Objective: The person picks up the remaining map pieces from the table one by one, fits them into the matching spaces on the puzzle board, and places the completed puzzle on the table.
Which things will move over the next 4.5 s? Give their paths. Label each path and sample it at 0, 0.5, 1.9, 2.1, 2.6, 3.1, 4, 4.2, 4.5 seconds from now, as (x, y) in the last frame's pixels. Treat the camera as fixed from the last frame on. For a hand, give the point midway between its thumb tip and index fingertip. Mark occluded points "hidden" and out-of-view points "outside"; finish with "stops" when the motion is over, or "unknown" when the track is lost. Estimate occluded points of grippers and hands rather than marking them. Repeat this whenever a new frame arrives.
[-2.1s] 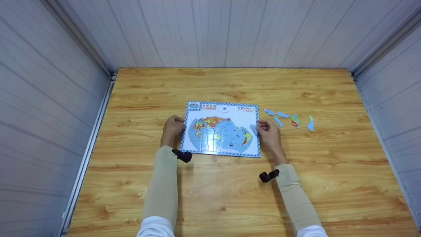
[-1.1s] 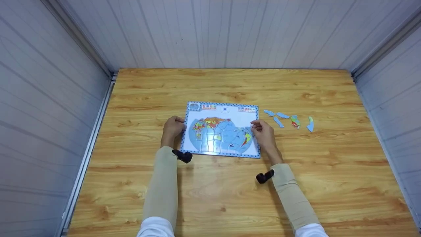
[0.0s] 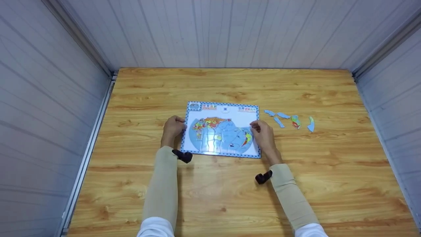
right hand: (249, 125) (249, 126) (252, 125) (255, 123) (261, 122) (271, 120) (287, 119) (289, 118) (293, 117)

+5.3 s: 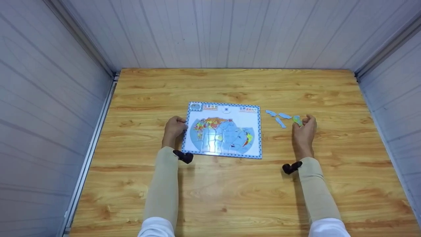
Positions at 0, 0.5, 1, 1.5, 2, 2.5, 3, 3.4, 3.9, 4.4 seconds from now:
green and red puzzle piece: (297, 120) (297, 121) (298, 124) (294, 127) (294, 127) (288, 126) (278, 124) (271, 121) (264, 120) (257, 121)
right hand: (300, 117) (300, 118) (299, 120) (299, 121) (299, 121) (292, 119) (282, 117) (275, 115) (267, 114) (260, 114)

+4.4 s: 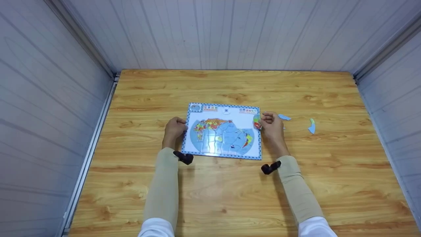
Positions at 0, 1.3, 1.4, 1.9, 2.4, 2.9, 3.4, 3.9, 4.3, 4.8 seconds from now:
green and red puzzle piece: (257, 122) (241, 122) stops
right hand: (260, 115) (242, 116) (241, 116) (238, 116) (237, 116) (237, 117) (237, 118) (236, 120) (237, 120) (240, 118)

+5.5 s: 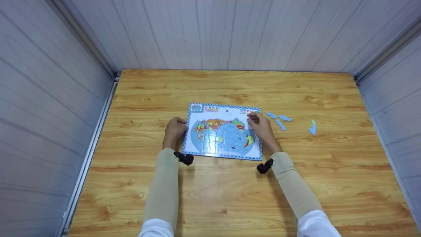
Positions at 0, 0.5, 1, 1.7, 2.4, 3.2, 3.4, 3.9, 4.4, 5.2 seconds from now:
right hand: (246, 117) (254, 114) (264, 113) (277, 116) (291, 118) (306, 120) (310, 121) (316, 124) stops

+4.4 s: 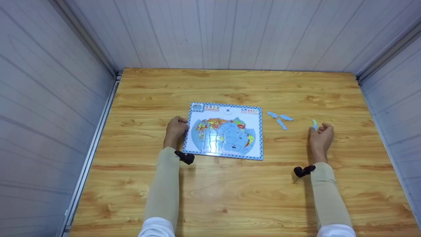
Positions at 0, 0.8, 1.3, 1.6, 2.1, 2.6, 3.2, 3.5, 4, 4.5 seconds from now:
curved blue and yellow-green puzzle piece: (315, 126) (312, 125) (312, 126) (312, 126) (309, 123) (302, 121) (290, 118) (282, 118) (273, 118) (269, 116)
right hand: (316, 124) (315, 125) (313, 125) (313, 125) (309, 121) (302, 119) (290, 117) (282, 117) (274, 117) (271, 114)

